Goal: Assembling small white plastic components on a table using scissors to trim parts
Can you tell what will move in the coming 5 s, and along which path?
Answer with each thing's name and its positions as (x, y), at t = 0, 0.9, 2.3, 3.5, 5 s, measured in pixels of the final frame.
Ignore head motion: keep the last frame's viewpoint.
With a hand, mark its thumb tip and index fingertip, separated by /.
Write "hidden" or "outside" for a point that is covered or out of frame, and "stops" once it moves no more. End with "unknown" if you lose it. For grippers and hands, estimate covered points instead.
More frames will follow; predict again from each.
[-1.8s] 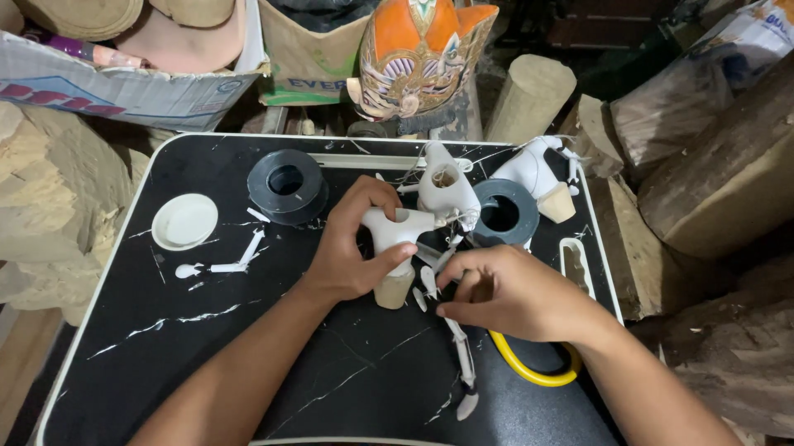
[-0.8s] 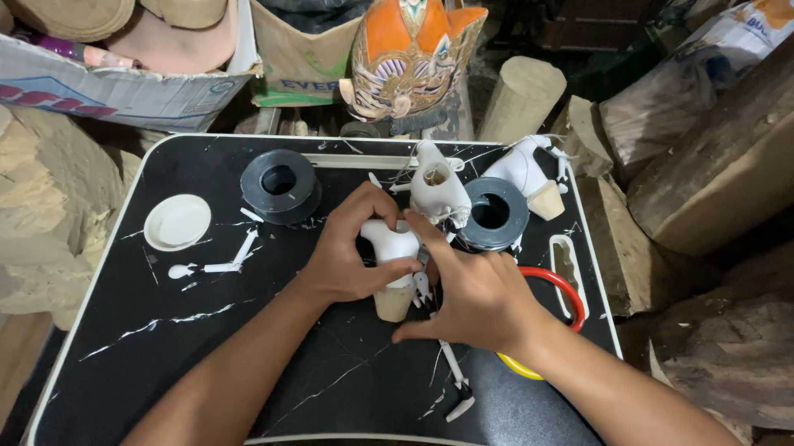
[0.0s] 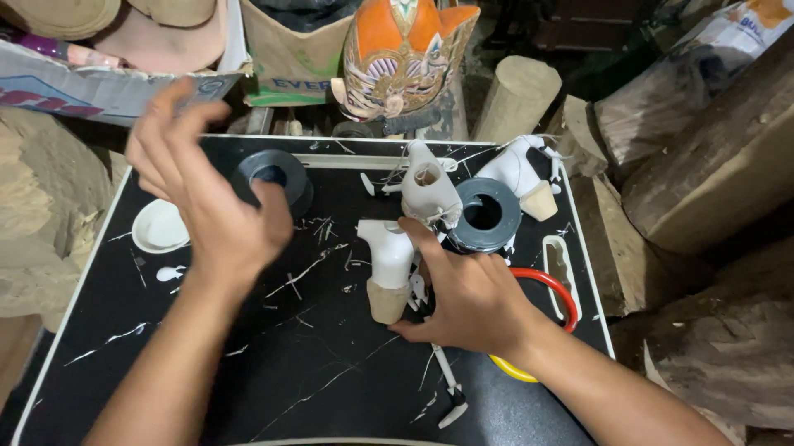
white puppet torso with wooden base: (390, 269) (389, 266) (385, 277) (380, 282) (380, 282)
white jointed puppet arm: hidden (231, 262) (361, 257) (448, 278) (422, 319)
left hand: (261, 185)/(222, 114) (250, 264)/(223, 256) (359, 255)/(357, 242) (359, 228)/(366, 213) (357, 256)/(351, 229)
right hand: (399, 324)/(409, 219) (397, 323)/(409, 216) (392, 339)/(404, 222) (443, 258)/(435, 221) (408, 283)/(399, 260)

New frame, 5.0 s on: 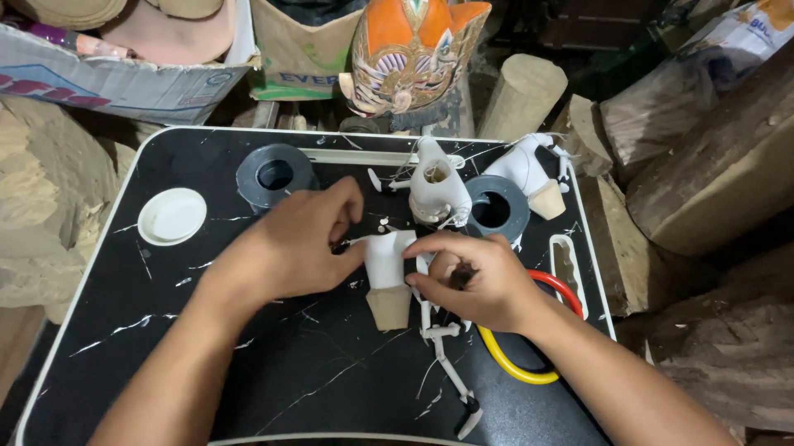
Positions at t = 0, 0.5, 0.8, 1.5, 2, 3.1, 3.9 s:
white jointed puppet arm: (427, 316) (426, 317) (426, 317) (426, 310) (421, 304) (417, 289) (395, 299)
short piece of thin thread: (329, 343) (350, 318) (362, 303) (389, 270) (403, 254) (409, 257) (434, 236)
left hand: (362, 251)/(357, 224) (339, 367)/(345, 348) (328, 349)/(334, 346) (390, 273)/(393, 262) (400, 260)/(401, 245) (413, 286)/(407, 266) (405, 281)/(398, 268)
right hand: (414, 279)/(405, 256) (409, 284)/(406, 263) (407, 284)/(406, 267) (412, 283)/(407, 255) (406, 292)/(407, 260) (397, 287)/(409, 259) (442, 236)/(436, 237)

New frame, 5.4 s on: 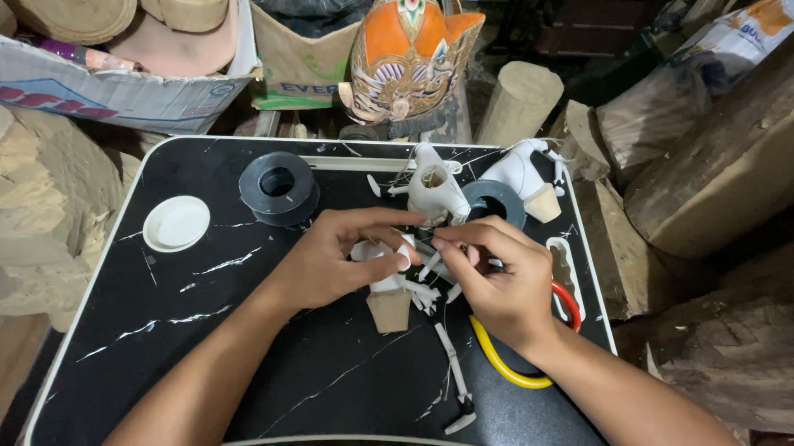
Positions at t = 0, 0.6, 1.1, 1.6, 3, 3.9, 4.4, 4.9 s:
white jointed puppet arm: (407, 284) (404, 285) (400, 295) (399, 297) (395, 289) (394, 298) stops
short piece of thin thread: (429, 233) (412, 256) (416, 254) (424, 266) (455, 236) (423, 255) (415, 253) (418, 250)
left hand: (409, 271)/(424, 222) (409, 256)/(420, 237) (408, 244)/(420, 236) (402, 239)/(412, 232) (406, 237)/(426, 229) (409, 239)/(419, 232) (409, 242)/(419, 235) (414, 245)/(424, 237)
right hand: (438, 239)/(437, 231) (414, 255)/(408, 250) (423, 252)/(414, 249) (426, 271)/(436, 281) (472, 225)/(468, 232) (423, 255)/(426, 256) (416, 256)/(419, 249) (421, 249)/(421, 251)

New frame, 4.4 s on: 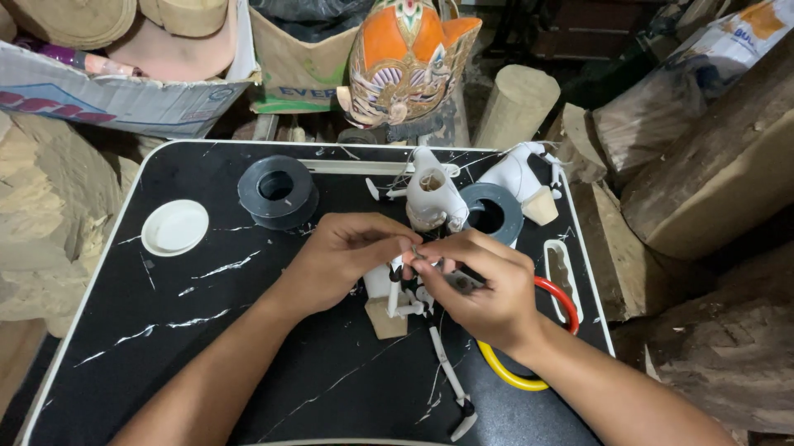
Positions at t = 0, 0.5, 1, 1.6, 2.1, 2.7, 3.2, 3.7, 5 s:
short piece of thin thread: (414, 255) (418, 252) (417, 253) (422, 253) (433, 255) (417, 249) (416, 249) (429, 244) (430, 249)
right hand: (415, 258)/(419, 252) (420, 252)/(421, 253) (421, 252)/(418, 254) (424, 260)/(430, 261) (442, 263)/(453, 272) (421, 272)/(434, 235) (422, 256)/(419, 249) (439, 245)/(442, 247) (432, 241)/(432, 252)

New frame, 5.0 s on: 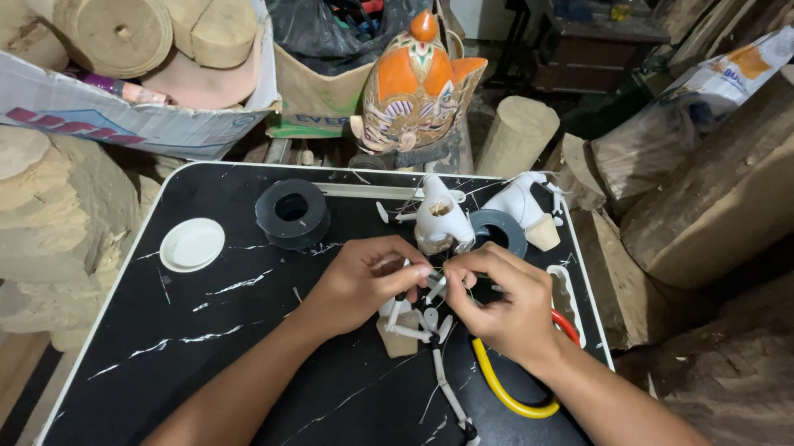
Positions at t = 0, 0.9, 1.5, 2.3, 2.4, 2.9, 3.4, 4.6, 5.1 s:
white jointed puppet arm: (393, 318) (395, 320) (392, 321) (395, 318) (396, 317) (401, 320) (404, 323) (411, 327) (412, 327)
short piece of thin thread: (439, 271) (441, 264) (434, 271) (444, 274) (447, 279) (435, 275) (426, 274) (422, 276) (422, 279)
left hand: (423, 270)/(429, 263) (424, 270)/(429, 269) (424, 266)/(431, 267) (424, 278)/(428, 244) (424, 281)/(425, 243) (429, 287)/(425, 261) (429, 291)/(425, 264) (428, 296)/(421, 260) (432, 300)/(415, 268)
right hand: (443, 263)/(442, 274) (453, 255)/(449, 257) (438, 270)/(434, 263) (447, 266)/(446, 264) (446, 265)/(445, 262) (441, 271)/(437, 268) (432, 270)/(426, 268) (431, 275)/(423, 276) (426, 283)/(422, 282)

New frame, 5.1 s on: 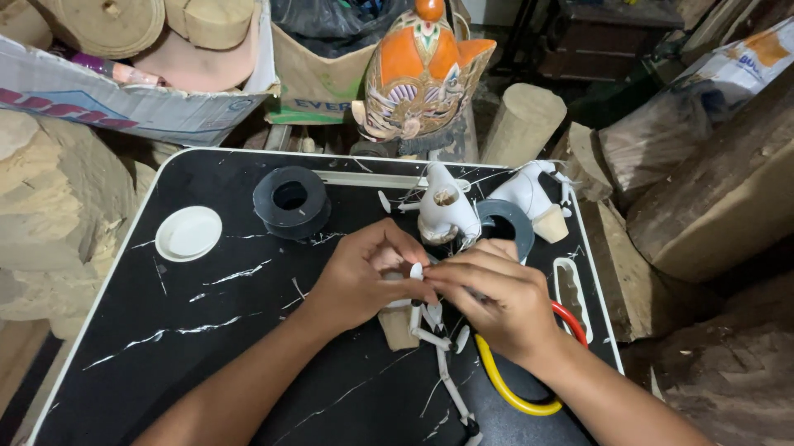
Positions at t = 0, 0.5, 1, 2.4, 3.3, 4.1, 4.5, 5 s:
white puppet torso with wooden base: (397, 305) (397, 305) (397, 305) (397, 305) (397, 305) (400, 293) (408, 292) (408, 283)
white jointed puppet arm: (414, 322) (415, 321) (416, 323) (413, 316) (438, 317) (439, 317) (449, 321) (460, 328)
short piece of thin thread: (426, 273) (426, 272) (425, 264) (438, 258) (441, 267) (447, 272) (456, 270) (453, 276)
left hand: (436, 294)/(418, 261) (433, 291)/(411, 261) (436, 302)/(416, 263) (426, 263)/(434, 253) (433, 273)/(435, 266) (419, 279)/(397, 247) (421, 281)/(412, 252) (419, 287)/(417, 243)
right hand: (430, 277)/(426, 276) (424, 297)/(432, 274) (439, 285)/(427, 265) (446, 271)/(440, 261) (443, 278)/(442, 262) (448, 274)/(447, 276) (454, 270)/(452, 275) (459, 275)/(456, 281)

